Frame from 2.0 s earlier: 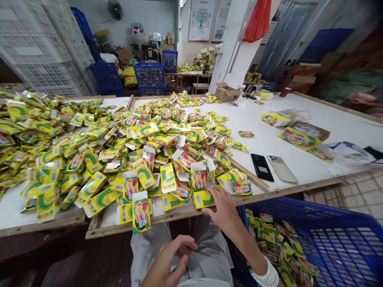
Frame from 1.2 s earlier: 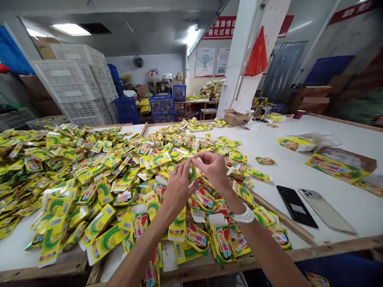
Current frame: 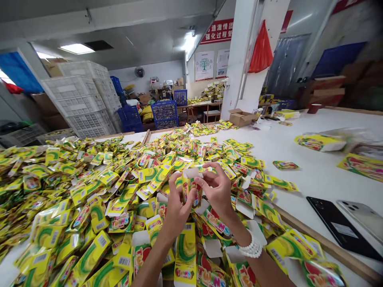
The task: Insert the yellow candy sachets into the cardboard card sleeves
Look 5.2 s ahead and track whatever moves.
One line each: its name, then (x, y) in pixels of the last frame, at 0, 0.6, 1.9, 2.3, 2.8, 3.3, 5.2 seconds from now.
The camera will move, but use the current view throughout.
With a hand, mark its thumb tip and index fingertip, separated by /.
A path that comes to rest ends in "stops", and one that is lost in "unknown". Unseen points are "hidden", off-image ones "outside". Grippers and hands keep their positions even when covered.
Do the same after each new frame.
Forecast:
yellow-green printed card sleeve: (191, 187) (189, 193) (190, 200) (192, 202) (192, 200) (193, 201) hidden
left hand: (193, 186)/(181, 174) (191, 196)/(180, 179) (188, 194)/(183, 184) (190, 198)/(187, 189) (190, 196)/(185, 185) (191, 197)/(190, 182) (185, 206)/(199, 189)
right hand: (192, 176)/(202, 169) (193, 183)/(193, 181) (193, 186)/(196, 184) (195, 185)/(193, 181) (191, 186)/(192, 185) (194, 185)/(193, 182) (360, 216)/(301, 176)

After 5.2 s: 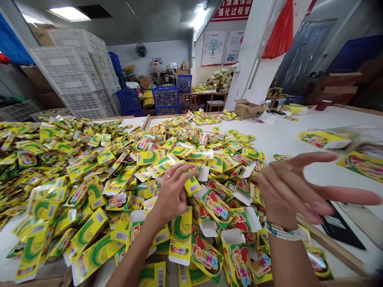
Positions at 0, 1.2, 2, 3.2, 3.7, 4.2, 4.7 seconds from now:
yellow-green printed card sleeve: (191, 184) (185, 175) hidden (187, 185) (186, 189) (191, 178) (191, 182)
left hand: (184, 190)/(201, 174) (180, 171)/(170, 156) unknown
right hand: outside/(325, 164) (192, 169)/(193, 160) (197, 167)/(191, 160) (193, 170)/(189, 167) (189, 177)/(185, 172) (197, 170)/(195, 162) (195, 168)/(194, 166)

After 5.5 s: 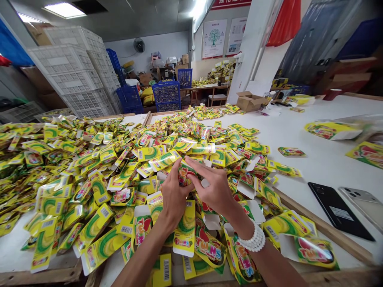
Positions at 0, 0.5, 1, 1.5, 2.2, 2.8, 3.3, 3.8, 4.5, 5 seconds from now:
yellow-green printed card sleeve: hidden hidden (195, 166) (200, 166) (197, 175) (196, 176) (195, 176) (195, 178) (191, 180) (191, 179)
left hand: (185, 181)/(181, 158) (190, 178)/(185, 164) (180, 174)/(181, 168) (191, 176)/(195, 166) (194, 176)/(192, 165) (195, 176)/(192, 166) (196, 176)/(190, 162) (194, 174)/(192, 164) (194, 174)/(195, 165) (192, 173)/(192, 167)
right hand: (191, 173)/(181, 157) (194, 169)/(188, 162) (328, 149)/(264, 145) (208, 159)/(203, 160) (205, 162)/(198, 155) (200, 164)/(199, 157) (200, 164)/(197, 161) (202, 167)/(196, 163) (197, 169)/(188, 165) (196, 169)/(188, 164)

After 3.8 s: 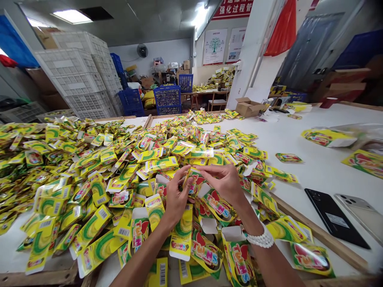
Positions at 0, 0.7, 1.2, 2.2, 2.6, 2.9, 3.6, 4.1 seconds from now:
yellow-green printed card sleeve: (220, 207) (220, 207) (220, 207) (220, 207) (220, 207) (208, 181) (194, 173) (190, 175)
left hand: (192, 177)/(191, 167) (192, 177)/(193, 169) (190, 176)/(190, 170) (179, 173)/(181, 172) (184, 175)/(188, 176) (192, 177)/(186, 169) (196, 179)/(183, 159) (192, 179)/(183, 166)
right hand: (199, 171)/(194, 167) (195, 172)/(186, 168) (194, 172)/(187, 167) unknown

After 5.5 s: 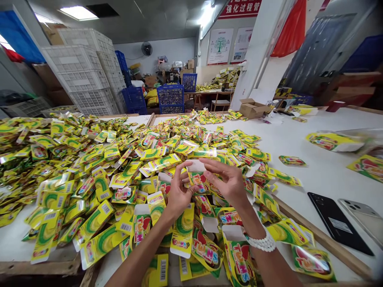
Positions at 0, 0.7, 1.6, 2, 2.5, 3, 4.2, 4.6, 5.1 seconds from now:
yellow-green printed card sleeve: (199, 180) (205, 182) (210, 186) (205, 187) (203, 184) (203, 185) (201, 183) (201, 183) (201, 186)
left hand: (202, 185)/(192, 165) (203, 186)/(198, 167) (206, 186)/(207, 173) (206, 184)/(202, 175) (207, 185)/(196, 172) (204, 182)/(198, 167) (202, 180)/(200, 169) (203, 180)/(201, 171) (201, 179)/(199, 172)
right hand: (203, 172)/(197, 160) (206, 167)/(204, 162) (206, 167)/(204, 163) (208, 163)/(204, 164) (206, 167)/(203, 168) (205, 172)/(202, 167) (204, 172)/(203, 171) (204, 173)/(202, 172) (201, 176)/(198, 172)

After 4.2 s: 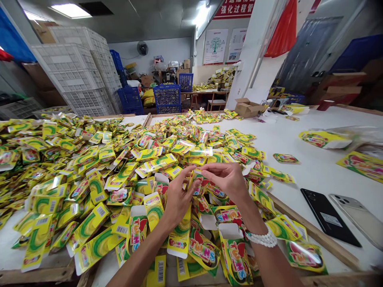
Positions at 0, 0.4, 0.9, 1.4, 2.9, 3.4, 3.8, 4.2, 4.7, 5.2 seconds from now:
left hand: (199, 179)/(196, 168) (199, 179)/(197, 171) (197, 178)/(195, 172) (197, 181)/(197, 172) (202, 183)/(196, 177) (200, 187)/(197, 171) stops
right hand: (200, 172)/(199, 170) (200, 172)/(198, 172) (197, 176)/(194, 172) (197, 174)/(190, 171) (201, 170)/(196, 173) (199, 169)/(195, 168) (198, 171)/(195, 168) (200, 169)/(198, 168) (199, 170)/(197, 167) (202, 172)/(194, 168)

